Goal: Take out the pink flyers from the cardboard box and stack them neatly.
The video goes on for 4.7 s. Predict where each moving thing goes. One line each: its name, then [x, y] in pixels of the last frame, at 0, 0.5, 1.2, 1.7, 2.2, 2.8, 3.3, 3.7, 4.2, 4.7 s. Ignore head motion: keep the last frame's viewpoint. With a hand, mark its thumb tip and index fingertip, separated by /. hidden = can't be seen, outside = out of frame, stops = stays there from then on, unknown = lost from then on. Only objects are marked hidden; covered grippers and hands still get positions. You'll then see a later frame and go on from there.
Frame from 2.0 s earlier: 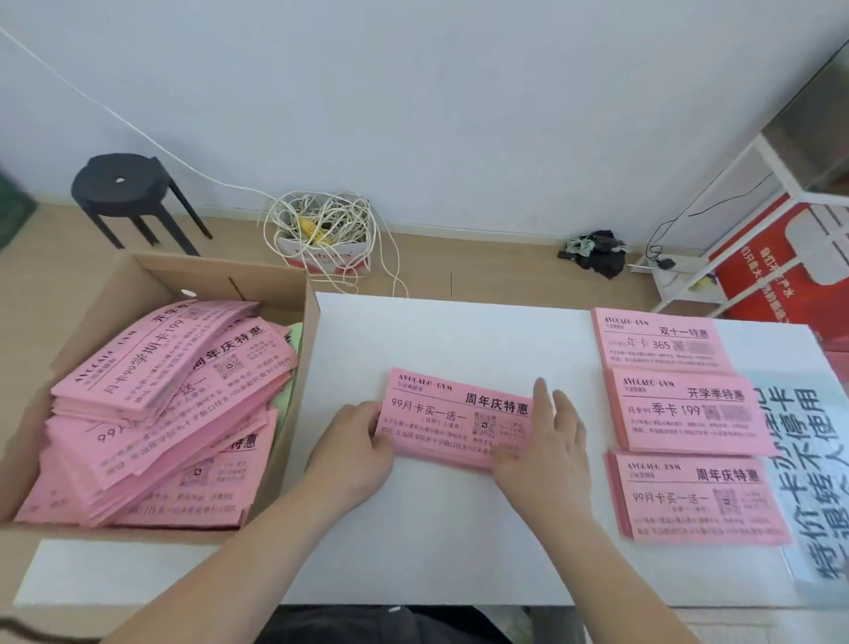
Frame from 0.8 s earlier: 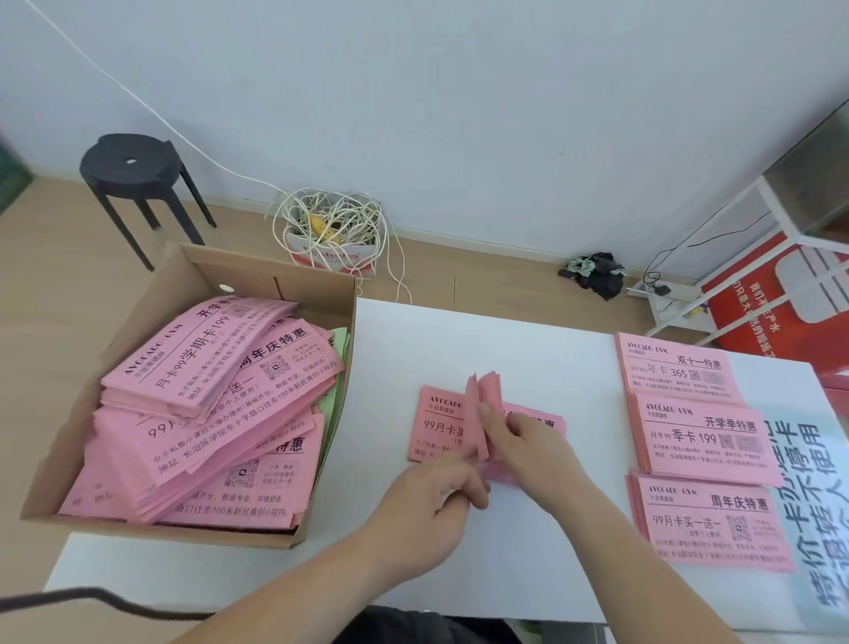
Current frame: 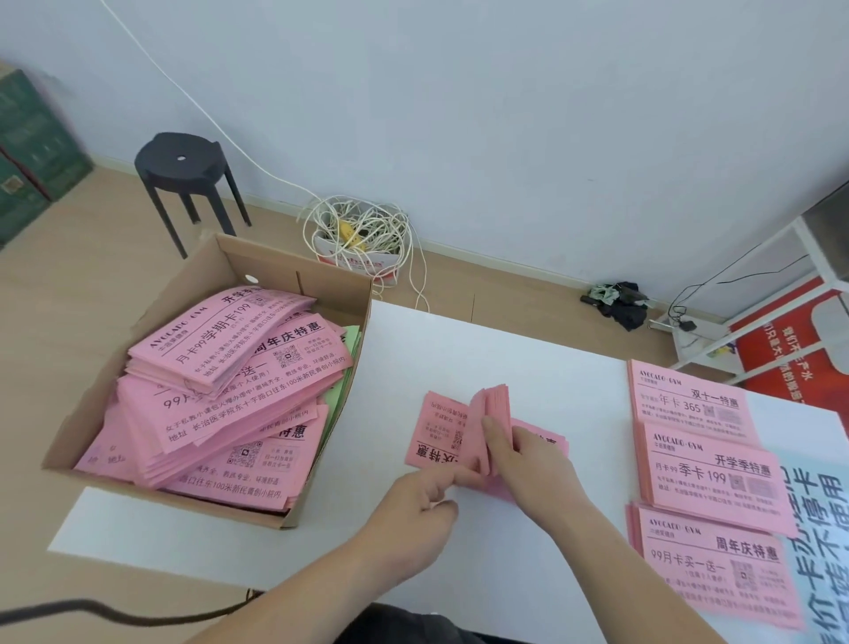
left hand: [444, 507]/[490, 485] [438, 461]/[448, 443] [424, 457]/[432, 433] [461, 444]/[472, 456] [432, 442]/[436, 444] [491, 458]/[488, 456] [478, 460]/[475, 459] [421, 440]/[428, 448] [423, 440]/[446, 452] [469, 457]/[469, 449]
right hand: [489, 413]/[498, 466] [501, 421]/[498, 463] [505, 424]/[496, 466] [501, 424]/[502, 470] [509, 425]/[504, 470] [489, 420]/[481, 438] [491, 432]/[488, 452] [506, 442]/[501, 461] [498, 432]/[486, 445] [500, 430]/[489, 452]

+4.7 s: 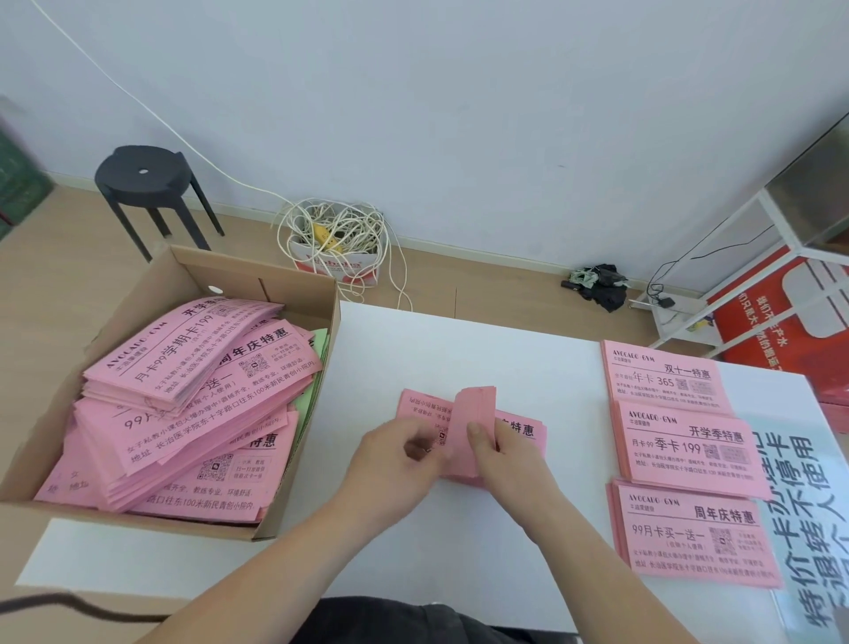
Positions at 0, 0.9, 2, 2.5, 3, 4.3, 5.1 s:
left hand: [445, 451]/[444, 443] [403, 425]/[408, 415] [407, 446]/[395, 438] [486, 480]/[491, 459] [438, 453]/[459, 466] [432, 456]/[430, 477] [451, 456]/[453, 465]
right hand: [475, 421]/[466, 444] [483, 417]/[472, 450] [487, 448]/[485, 454] [475, 434]/[474, 449] [482, 446]/[493, 474] [489, 446]/[509, 473] [498, 442]/[484, 446]

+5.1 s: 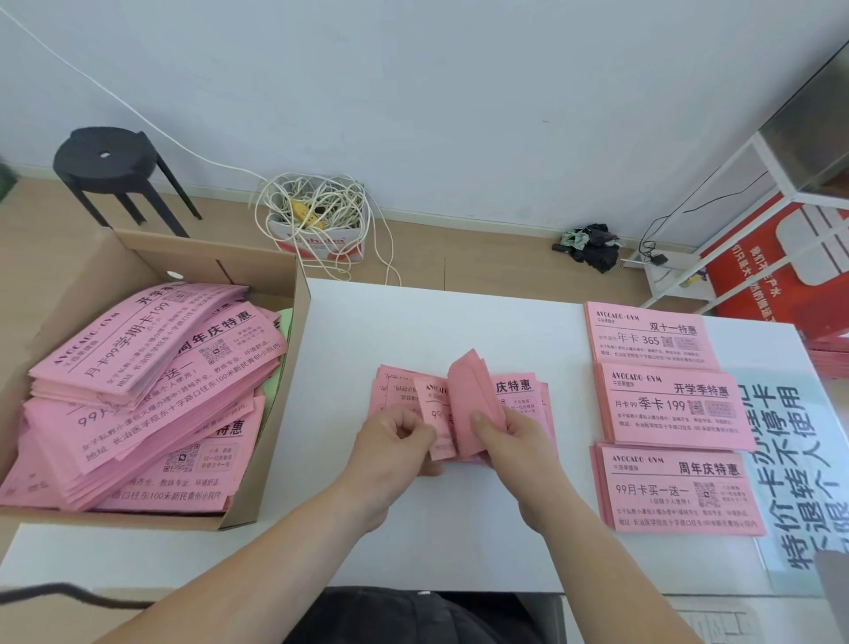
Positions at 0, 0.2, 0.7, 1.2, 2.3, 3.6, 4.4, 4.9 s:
bundle of pink flyers: hidden hidden hidden hidden [480, 408] [457, 500] [568, 478] [686, 493]
left hand: [427, 431]/[430, 439] [398, 432]/[396, 431] [446, 426]/[441, 414] [421, 432]/[446, 429] [455, 400]/[457, 401] [404, 513]/[405, 490] [508, 471]/[532, 462] [639, 487]/[645, 490]
right hand: [475, 414]/[461, 419] [480, 413]/[462, 414] [481, 415]/[456, 420] [478, 415]/[455, 422] [486, 393]/[441, 426] [520, 510]/[516, 473] [649, 475]/[638, 466] [747, 500]/[768, 470]

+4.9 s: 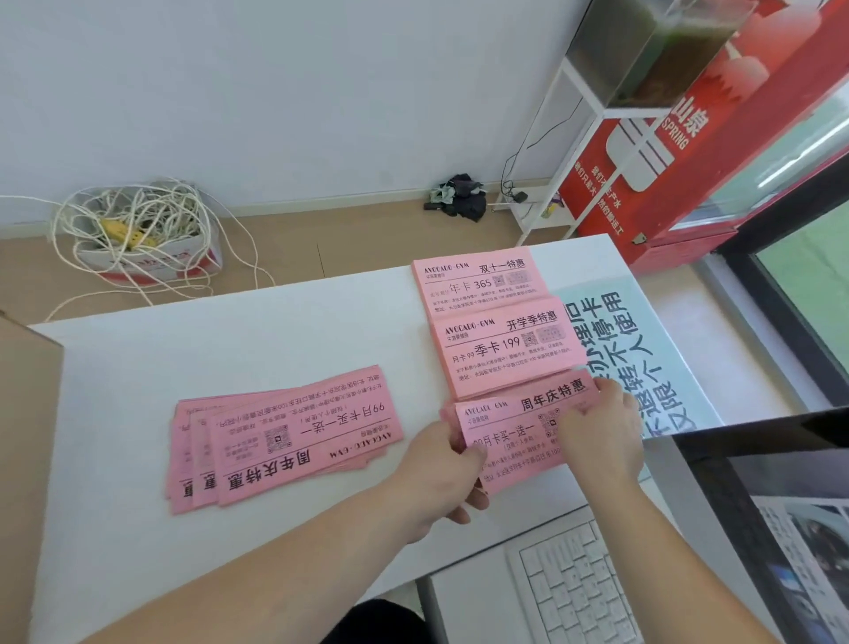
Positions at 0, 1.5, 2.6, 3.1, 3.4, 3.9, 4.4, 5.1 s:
left hand: [476, 442]/[485, 442] [328, 445]/[321, 391] [225, 518]/[248, 500] [200, 463]/[191, 438] [225, 461]/[213, 431] [254, 521]/[278, 491] [214, 475]/[192, 437] [215, 489]/[216, 453]
right hand: [579, 416]/[595, 380] [375, 406]/[362, 379] [273, 443]/[291, 381] [273, 505]/[298, 397] [245, 498]/[295, 406] [300, 458]/[314, 498] [276, 445]/[301, 480] [288, 445]/[315, 478]

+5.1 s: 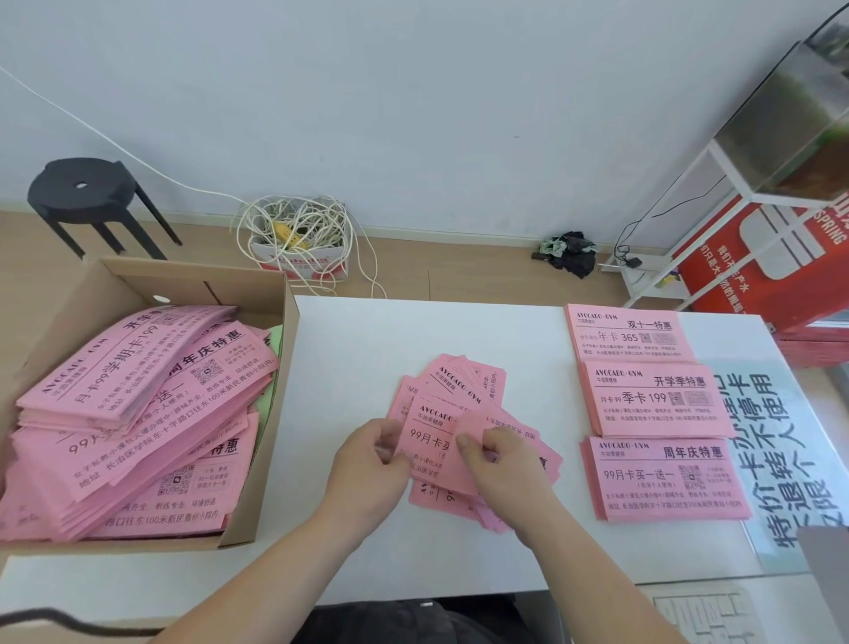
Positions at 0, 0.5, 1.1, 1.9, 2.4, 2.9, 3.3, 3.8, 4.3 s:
left hand: [402, 453]/[405, 424] [441, 456]/[440, 471] [425, 469]/[411, 434] [444, 451]/[420, 478] [428, 451]/[425, 463] [467, 484]/[448, 457] [411, 458]/[409, 481] [433, 459]/[438, 465] [420, 448]/[436, 440]
right hand: [464, 433]/[488, 467] [455, 432]/[471, 469] [469, 440]/[487, 468] [478, 451]/[473, 438] [468, 435]/[471, 470] [460, 433]/[462, 445] [488, 429]/[490, 430] [456, 440]/[462, 438] [457, 442]/[468, 420]

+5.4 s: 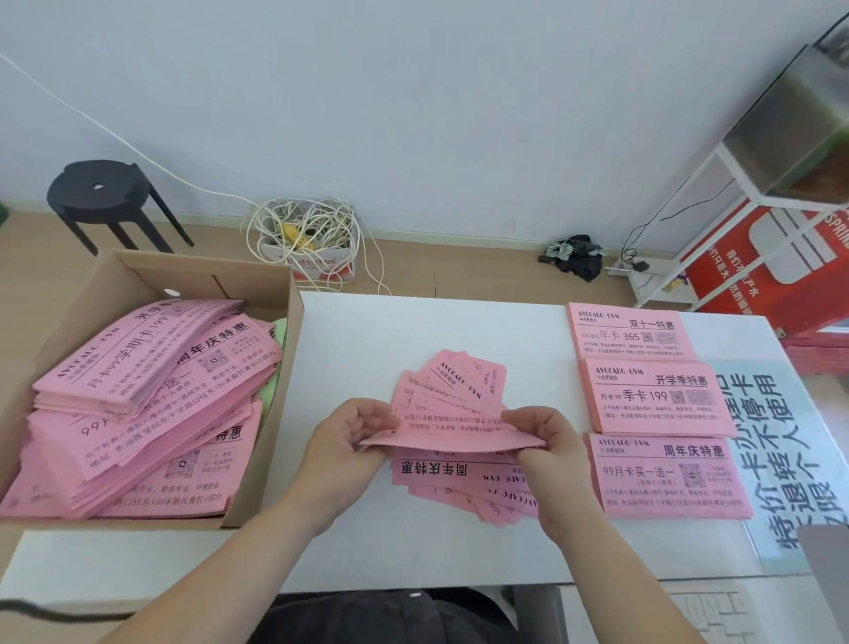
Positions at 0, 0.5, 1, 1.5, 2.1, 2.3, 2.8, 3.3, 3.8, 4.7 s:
stack of pink flyers: [458, 458] [458, 458] [458, 458] [458, 458] [458, 458] [458, 458] [458, 458] [458, 458] [458, 458] [453, 437]
thin bundle of pink flyers: [451, 436] [457, 405] [586, 428] [566, 420] [573, 416] [608, 435] [682, 470] [678, 470] [671, 469] [668, 473]
left hand: [387, 449]/[391, 420] [403, 407]/[421, 403] [527, 419]/[531, 410] [510, 413]/[514, 401] [520, 377]/[531, 399] [529, 428]/[551, 424] [623, 481]/[625, 453] [606, 475]/[597, 460] [633, 493]/[628, 462] [413, 466]/[411, 404]
right hand: [525, 466]/[506, 423] [526, 437]/[505, 414] [653, 436]/[643, 430] [625, 420]/[619, 420] [620, 400]/[609, 415] [673, 453]/[667, 438] [742, 493]/[742, 455] [734, 477]/[742, 455] [721, 482]/[728, 458] [471, 468]/[477, 406]

